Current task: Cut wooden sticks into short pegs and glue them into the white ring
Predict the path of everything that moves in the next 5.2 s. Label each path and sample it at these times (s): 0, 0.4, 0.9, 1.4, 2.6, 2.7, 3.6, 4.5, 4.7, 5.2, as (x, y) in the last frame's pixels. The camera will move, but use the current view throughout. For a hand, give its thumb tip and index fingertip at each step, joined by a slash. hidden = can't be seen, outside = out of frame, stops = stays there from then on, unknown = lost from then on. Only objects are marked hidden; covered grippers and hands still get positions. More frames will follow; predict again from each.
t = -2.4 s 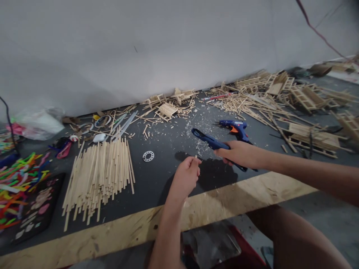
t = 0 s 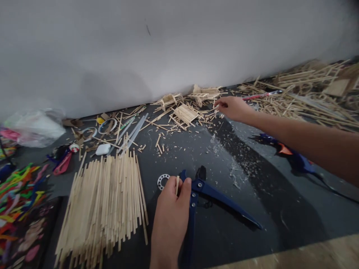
blue pipe cutter: (201, 190) (198, 189) (199, 189) (200, 187) (201, 186) (201, 187) hidden (192, 182) (206, 185) (268, 185)
thin wooden stick: (177, 186) (174, 185) (178, 183) (182, 180) (183, 179) (183, 179) hidden (176, 230) (188, 232) (222, 194)
left hand: (187, 178)/(180, 197) (184, 177)/(179, 195) (189, 175)/(187, 191) (193, 173)/(193, 187) stops
right hand: (219, 107)/(215, 108) (222, 109)/(219, 108) (228, 107)/(225, 108) (216, 110)/(211, 110) (210, 112)/(212, 112) (210, 111)/(212, 112) (228, 172)/(226, 178) (221, 201)/(215, 195) (252, 193)/(231, 186) (326, 249)/(278, 220)

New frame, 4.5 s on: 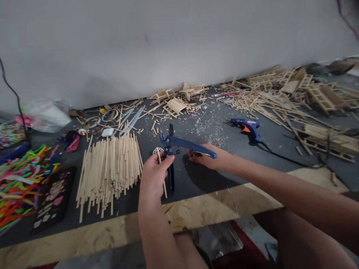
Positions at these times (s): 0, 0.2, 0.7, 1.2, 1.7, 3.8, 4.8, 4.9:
blue pipe cutter: (174, 144) (182, 143) (216, 138) (250, 137) (230, 153) (231, 156) (228, 160) (228, 160)
thin wooden stick: (162, 172) (170, 170) (193, 149) (215, 158) (216, 149) (205, 155) (212, 154) (212, 154)
left hand: (175, 156)/(170, 154) (184, 156)/(179, 154) (210, 149)/(201, 145) (217, 144)/(221, 148) (220, 153)/(221, 156) (208, 157)/(211, 161) (214, 160)/(218, 164) (214, 160)/(218, 165)
right hand: (194, 158)/(192, 157) (207, 143)/(200, 147) (235, 159)/(215, 151) (240, 156)/(234, 149) (242, 174)/(231, 151) (239, 167)/(249, 175) (239, 174)/(238, 165) (238, 174)/(238, 165)

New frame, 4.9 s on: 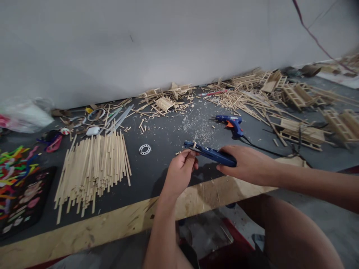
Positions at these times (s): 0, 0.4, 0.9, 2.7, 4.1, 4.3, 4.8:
blue pipe cutter: (210, 153) (208, 153) (211, 151) (197, 122) (177, 132) (177, 127) (184, 128)
thin wooden stick: (194, 147) (194, 148) (191, 150) (170, 149) (166, 156) (165, 152) (180, 149)
left hand: (194, 152)/(200, 158) (194, 153)/(198, 159) (193, 150)/(196, 159) (176, 146)/(176, 155) (174, 158)/(172, 157) (170, 152)/(172, 156) (174, 135)/(177, 136)
right hand: (218, 165)/(220, 157) (218, 163)/(225, 163) (220, 160)/(229, 165) (207, 134)/(209, 135) (186, 149)/(190, 152) (182, 145)/(188, 147) (186, 152)/(186, 147)

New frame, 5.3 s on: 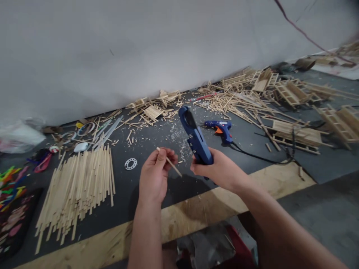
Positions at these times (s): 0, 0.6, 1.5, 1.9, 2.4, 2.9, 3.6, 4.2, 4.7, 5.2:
blue pipe cutter: (195, 138) (211, 133) (273, 120) (281, 115) (285, 107) (280, 110) (280, 108) (276, 108) (277, 107) (266, 114)
thin wooden stick: (169, 161) (189, 156) (230, 130) (234, 125) (236, 121) (235, 123) (234, 122) (233, 120) (236, 117) (228, 120)
left hand: (166, 149)/(170, 151) (180, 148)/(181, 149) (160, 167)/(161, 166) (173, 164)/(173, 156) (185, 152)/(186, 151) (186, 147)/(184, 154) (175, 113)/(174, 115) (123, 45)/(124, 54) (170, 98)/(167, 101) unknown
right hand: (192, 167)/(193, 163) (201, 161)/(203, 156) (244, 132)/(249, 131) (250, 129)/(255, 127) (251, 123)/(257, 121) (250, 125)/(254, 123) (248, 123)/(254, 123) (247, 121)/(252, 120) (249, 118)/(253, 119) (242, 123)/(244, 125)

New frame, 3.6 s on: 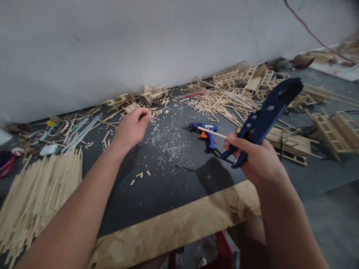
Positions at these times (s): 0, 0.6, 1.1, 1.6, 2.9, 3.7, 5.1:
blue pipe cutter: (265, 121) (261, 120) (262, 119) (249, 126) (164, 160) (162, 183) (164, 184)
thin wooden stick: (214, 133) (215, 130) (217, 126) (207, 131) (117, 188) (135, 187) (144, 185)
left hand: (151, 118)/(151, 120) (76, 31)/(86, 43) (151, 98)/(147, 100) unknown
right hand: (228, 137)/(236, 135) (228, 133)/(235, 130) (231, 129)/(236, 129) (222, 135)/(225, 137) (165, 189)/(163, 184) (171, 205)/(165, 187) (170, 201)/(174, 195)

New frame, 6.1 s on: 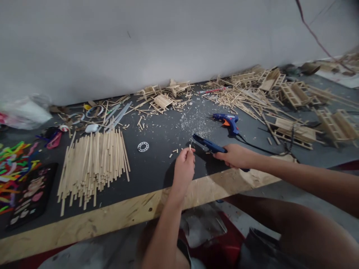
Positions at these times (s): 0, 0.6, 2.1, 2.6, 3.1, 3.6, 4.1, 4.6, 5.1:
blue pipe cutter: (212, 146) (223, 136) (201, 147) (198, 151) (197, 151) (198, 148) (202, 144) (199, 147) (197, 149)
thin wooden stick: (190, 148) hidden (179, 146) (184, 147) (183, 148) (181, 149) (184, 148) stops
left hand: (191, 151)/(196, 152) (206, 152)/(207, 152) (181, 151)/(186, 154) (184, 153)/(188, 161) (184, 152)/(188, 158) (182, 149)/(188, 156) (185, 151)/(190, 151) (185, 148)/(191, 152) (187, 149)/(190, 155)
right hand: (214, 154)/(224, 163) (221, 143)/(228, 150) (207, 158)/(206, 153) (205, 161)/(204, 156) (204, 160)/(208, 159) (204, 156)/(212, 160) (206, 152)/(210, 154) (204, 156)/(204, 150) (204, 157)/(210, 157)

